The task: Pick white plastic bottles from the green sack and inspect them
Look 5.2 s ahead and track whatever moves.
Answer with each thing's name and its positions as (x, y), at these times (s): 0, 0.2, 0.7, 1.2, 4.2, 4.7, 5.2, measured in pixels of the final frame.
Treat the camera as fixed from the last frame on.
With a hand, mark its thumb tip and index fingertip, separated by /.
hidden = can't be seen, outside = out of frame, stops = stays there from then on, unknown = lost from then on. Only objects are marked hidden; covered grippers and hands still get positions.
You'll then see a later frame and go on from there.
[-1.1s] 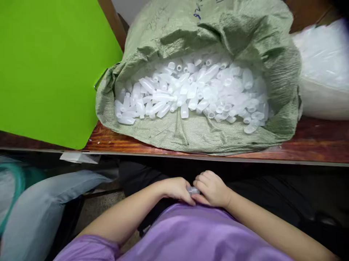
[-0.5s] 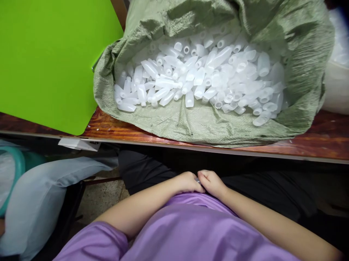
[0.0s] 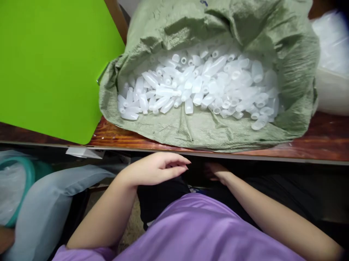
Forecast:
small white plastic bottle: hidden hidden hidden (161, 106) hidden hidden (200, 173)
left hand: (186, 170)/(192, 165) (142, 119)/(145, 115) (165, 104)/(160, 103) (165, 112)/(160, 92) unknown
right hand: (201, 164)/(201, 168) (197, 183)/(200, 188) (220, 105)/(221, 107) (213, 114)/(217, 115) unknown

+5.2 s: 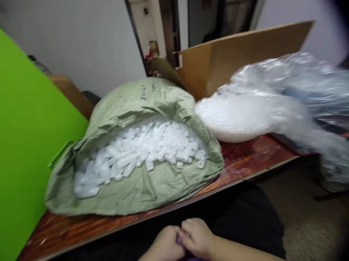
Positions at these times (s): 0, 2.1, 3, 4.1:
clear plastic cap: (201, 164) (208, 156) stops
right hand: (176, 236)/(181, 240) (205, 166)/(206, 163) (204, 165)/(204, 162) (208, 167)/(207, 163)

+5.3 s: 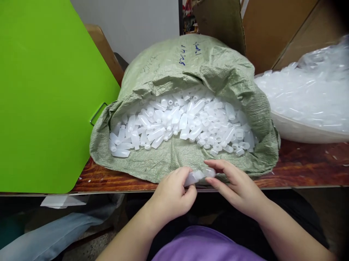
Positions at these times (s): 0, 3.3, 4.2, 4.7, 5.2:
bunch of white plastic bottles: hidden hidden hidden (224, 169) (195, 228)
clear plastic cap: hidden hidden (241, 153) (247, 164) (215, 235)

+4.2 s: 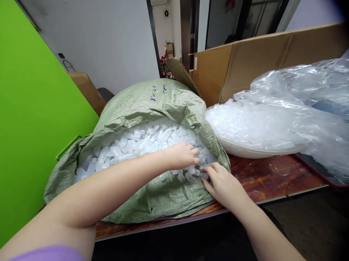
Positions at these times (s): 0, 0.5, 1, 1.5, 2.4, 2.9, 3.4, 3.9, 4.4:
bunch of white plastic bottles: hidden (178, 197) outside (158, 260) outside (183, 240) hidden hidden hidden
clear plastic cap: (205, 175) (197, 190) outside (180, 255) (175, 259) hidden hidden hidden hidden
clear plastic cap: hidden hidden (162, 189) (162, 189) (162, 189) (169, 190) (177, 191) (184, 194) (182, 203)
left hand: (191, 163)/(193, 162) (180, 187)/(184, 179) outside outside outside (184, 256)/(183, 245) (183, 234)/(183, 227) (88, 192)/(94, 188) (76, 194)/(97, 181)
right hand: (206, 178)/(204, 173) (199, 197)/(195, 185) outside (177, 248)/outside outside/(171, 260) (163, 189)/(162, 186) (177, 196)/(177, 184) (184, 200)/(184, 187) (182, 207)/(181, 195)

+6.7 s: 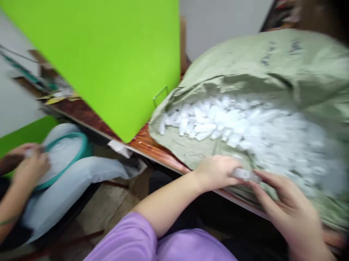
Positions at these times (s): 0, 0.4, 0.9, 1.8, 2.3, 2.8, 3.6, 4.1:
clear plastic cap: hidden (260, 184) (268, 200) (241, 228) (230, 213) hidden hidden hidden
small white plastic bottle: (242, 174) (242, 176) (251, 190) (225, 218) (221, 209) hidden hidden hidden
clear plastic cap: (242, 157) (242, 157) (242, 157) (242, 157) (242, 157) (242, 159) (257, 196) (249, 223)
small white plastic bottle: hidden hidden hidden hidden hidden hidden (234, 198) (231, 212)
left hand: (250, 186)/(242, 172) (246, 186)/(248, 172) (259, 210)/(260, 191) (234, 239)/(234, 221) (224, 223)/(223, 214) (226, 189)/(228, 187) (239, 208)/(231, 192) (238, 189)/(232, 210)

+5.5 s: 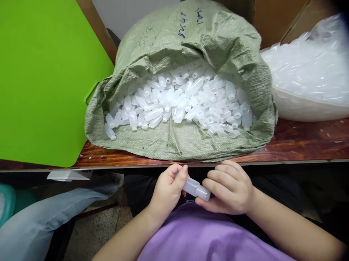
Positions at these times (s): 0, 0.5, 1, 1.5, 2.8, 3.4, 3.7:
small white plastic bottle: (191, 186) (198, 191) hidden hidden hidden hidden hidden
clear plastic cap: (234, 133) (234, 133) (238, 131) (242, 137) (242, 141) (225, 140) (204, 143)
bunch of white plastic bottles: hidden hidden hidden (147, 113) (154, 139) (149, 144) (150, 142)
left hand: (189, 165)/(187, 179) (198, 172)/(196, 187) (194, 178)/(197, 174) (153, 124)/(142, 100) (155, 147)/(149, 128) (147, 153)/(144, 134) (146, 153)/(143, 134)
right hand: (199, 197)/(205, 188) (213, 188)/(214, 181) (234, 135)/(233, 125) (237, 142)/(239, 132) (236, 144)/(237, 136) (217, 147)/(219, 131) (202, 148)/(200, 138)

